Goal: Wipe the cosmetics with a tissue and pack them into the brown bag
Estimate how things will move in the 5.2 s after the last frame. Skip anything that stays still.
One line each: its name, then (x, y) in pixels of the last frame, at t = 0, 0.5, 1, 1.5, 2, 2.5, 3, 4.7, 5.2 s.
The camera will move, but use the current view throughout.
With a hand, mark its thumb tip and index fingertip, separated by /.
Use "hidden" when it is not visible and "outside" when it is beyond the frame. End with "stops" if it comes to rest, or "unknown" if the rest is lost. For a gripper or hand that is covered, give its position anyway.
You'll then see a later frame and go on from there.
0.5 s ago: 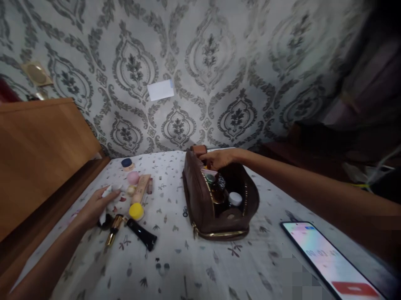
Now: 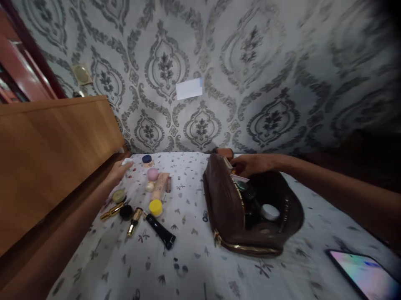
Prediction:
white tissue: (127, 162) (140, 172) (163, 190) (182, 242) (179, 241) (174, 230) (187, 254) hidden hidden
peach jar with navy lid: (147, 160) (158, 171) (177, 192) (188, 242) (190, 234) (186, 264) (198, 243) (241, 150) (231, 160)
right hand: (221, 166)/(223, 167) (262, 155)/(253, 156) (183, 240)/(192, 195) (188, 251)/(181, 226) (182, 268)/(177, 257) (196, 235)/(182, 263) (204, 225)/(178, 234) (244, 155)/(247, 151) (235, 170)/(228, 160)

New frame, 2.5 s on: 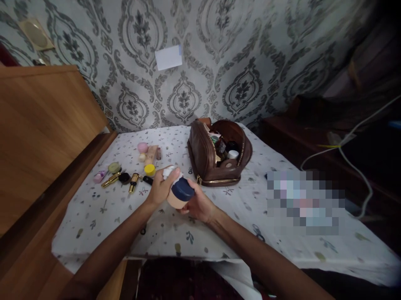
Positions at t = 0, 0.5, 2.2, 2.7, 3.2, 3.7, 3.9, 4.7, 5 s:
white tissue: (170, 172) (180, 187) hidden hidden (207, 126) (208, 126) (208, 126) (204, 122) (181, 130)
peach jar with navy lid: (180, 193) (188, 182) (218, 115) (211, 125) stops
left hand: (179, 167)/(178, 178) (189, 193)/(186, 169) unknown
right hand: (185, 174)/(177, 193) (191, 169)/(173, 178) (220, 117)/(222, 114) (213, 131)/(208, 125) unknown

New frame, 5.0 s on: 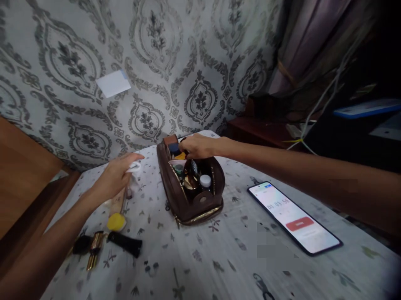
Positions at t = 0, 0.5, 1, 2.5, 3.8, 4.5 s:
white tissue: (134, 167) (56, 201) (97, 191) (110, 243) (117, 245) (129, 246)
pink jar: (110, 187) (110, 187) (110, 187) (142, 232) (144, 227) (150, 246)
left hand: (127, 172)/(145, 160) (65, 201)/(69, 186) (98, 178)/(98, 178) (110, 228)/(127, 218) (112, 233)/(128, 217) (126, 241)/(138, 223)
right hand: (189, 157)/(186, 156) (143, 224)/(171, 232) (117, 235)/(136, 249) (111, 287)/(123, 238) (122, 260)/(136, 228) (127, 275)/(127, 251)

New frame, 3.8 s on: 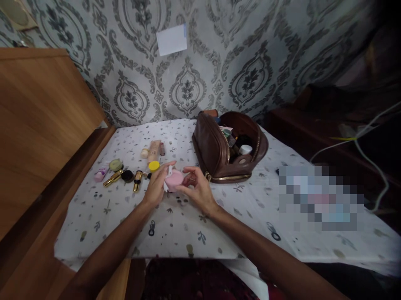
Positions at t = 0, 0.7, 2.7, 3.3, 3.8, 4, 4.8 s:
white tissue: (168, 177) (177, 180) (171, 188) (202, 161) (228, 139) stops
pink jar: (175, 178) (177, 192) (179, 183) (274, 126) (242, 134) (235, 136) (230, 141)
left hand: (168, 166)/(175, 162) (176, 175)/(184, 167) (177, 172)/(178, 168) (237, 132)/(235, 139) (229, 131)/(227, 139) (228, 130)/(226, 139) (229, 129)/(230, 137)
right hand: (175, 185)/(182, 170) (170, 199)/(170, 185) (180, 191)/(185, 167) (271, 130)/(284, 113) (243, 139)/(243, 126) (237, 141)/(238, 134) (238, 138)/(233, 130)

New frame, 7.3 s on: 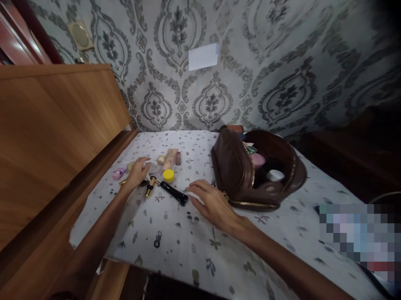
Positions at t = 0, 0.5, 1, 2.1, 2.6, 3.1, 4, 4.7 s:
white tissue: (150, 166) (141, 178) hidden hidden (183, 184) (187, 195) (193, 212) (189, 210)
black cosmetic tube: (174, 193) (171, 192) (172, 196) (169, 187) (184, 175) (184, 177) (169, 204) hidden
left hand: (148, 164)/(151, 159) (152, 186)/(157, 177) (161, 192)/(168, 183) unknown
right hand: (190, 194)/(185, 193) (177, 200)/(172, 192) (177, 193)/(176, 199) (174, 202)/(172, 196) (182, 195)/(184, 192) (179, 200)/(179, 200) (194, 214)/(193, 217) (192, 213)/(190, 215)

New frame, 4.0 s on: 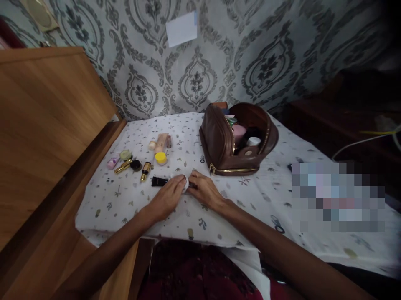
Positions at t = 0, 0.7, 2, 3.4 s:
white tissue: (185, 184) (182, 183) (199, 160) (236, 122)
black cosmetic tube: (164, 182) hidden (197, 138) (253, 75)
left hand: (179, 189)/(186, 180) (176, 188)/(181, 180) (202, 153)/(199, 148) (233, 124)/(239, 121)
right hand: (187, 186)/(186, 189) (185, 185)/(184, 187) (201, 167)/(201, 169) (245, 74)/(250, 74)

